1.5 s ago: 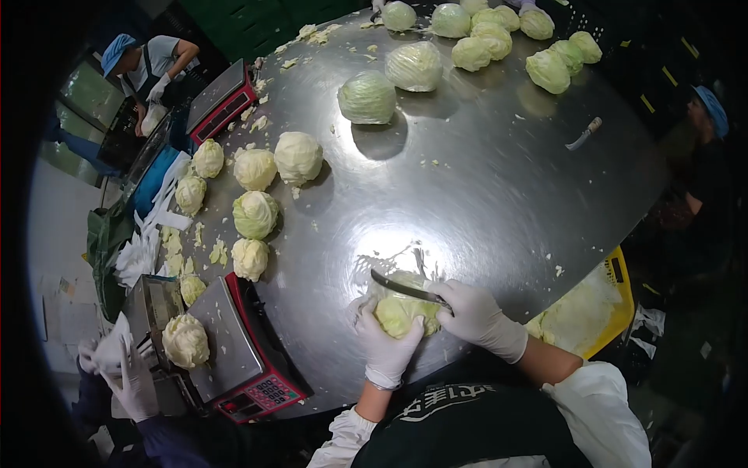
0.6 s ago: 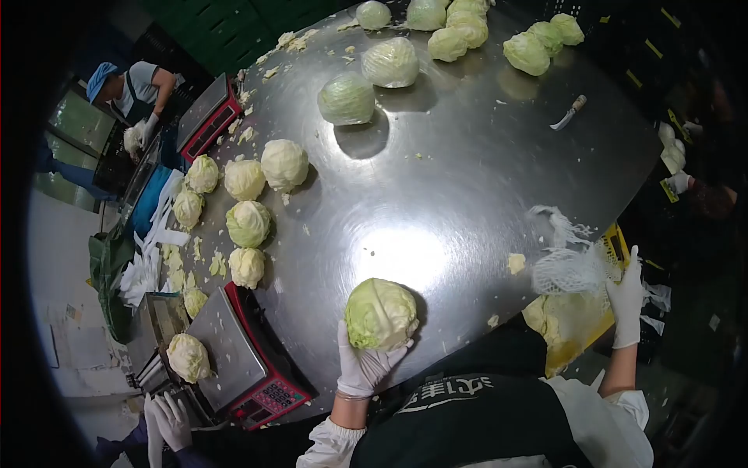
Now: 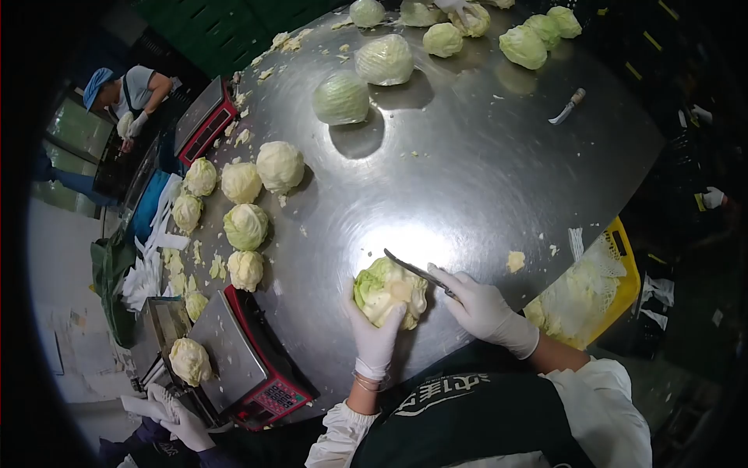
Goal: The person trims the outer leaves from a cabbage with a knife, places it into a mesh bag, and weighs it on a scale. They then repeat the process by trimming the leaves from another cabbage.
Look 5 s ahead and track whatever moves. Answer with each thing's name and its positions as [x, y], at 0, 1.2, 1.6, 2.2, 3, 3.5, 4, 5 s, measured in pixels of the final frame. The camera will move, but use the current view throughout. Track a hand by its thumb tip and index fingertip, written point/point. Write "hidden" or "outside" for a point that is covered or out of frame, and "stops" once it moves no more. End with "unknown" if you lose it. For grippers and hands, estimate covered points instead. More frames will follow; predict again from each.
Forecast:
pale green cabbage: [389, 294] [383, 304] [405, 292] [414, 282] [440, 292] [400, 308] [399, 308] [369, 342]
curved knife: [421, 274] [413, 256] [422, 280] [428, 277] [433, 229] [437, 243] [442, 259] [433, 223]
bunch of outer cabbage leaves: hidden hidden hidden hidden [437, 248] [423, 260] [429, 254] [434, 250]
left hand: [403, 306]/[354, 276] [383, 328]/[342, 275] [419, 302]/[377, 274] [425, 290]/[385, 270] [453, 311]/[421, 286] [418, 328]/[361, 304] [414, 329]/[359, 305] [374, 354]/[339, 332]
right hand: [448, 298]/[434, 265] [426, 280]/[426, 236] [444, 298]/[437, 261] [455, 295]/[446, 262] [451, 237]/[449, 232] [449, 299]/[452, 254] [449, 272]/[439, 280] [440, 259]/[446, 229]

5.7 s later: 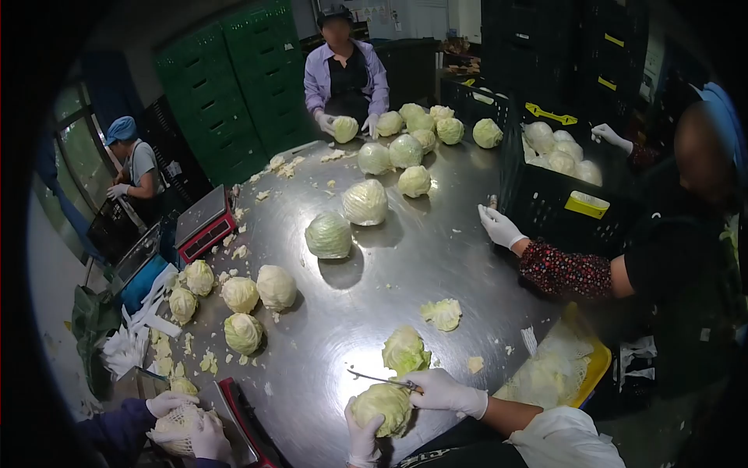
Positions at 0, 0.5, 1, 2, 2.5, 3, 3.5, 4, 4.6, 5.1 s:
pale green cabbage: [382, 409] [395, 400] [393, 408] [389, 420] [375, 403] [378, 412] [358, 405] [236, 369] hidden hidden
curved knife: [388, 380] [396, 397] [406, 376] [426, 334] [380, 394] [425, 340] [416, 372] [442, 397] [456, 382] [466, 370]
wrapped green cabbage: [328, 235] [328, 235] [328, 235] [328, 235] [328, 235] [328, 235] [328, 235] [328, 235] [331, 227] [358, 288]

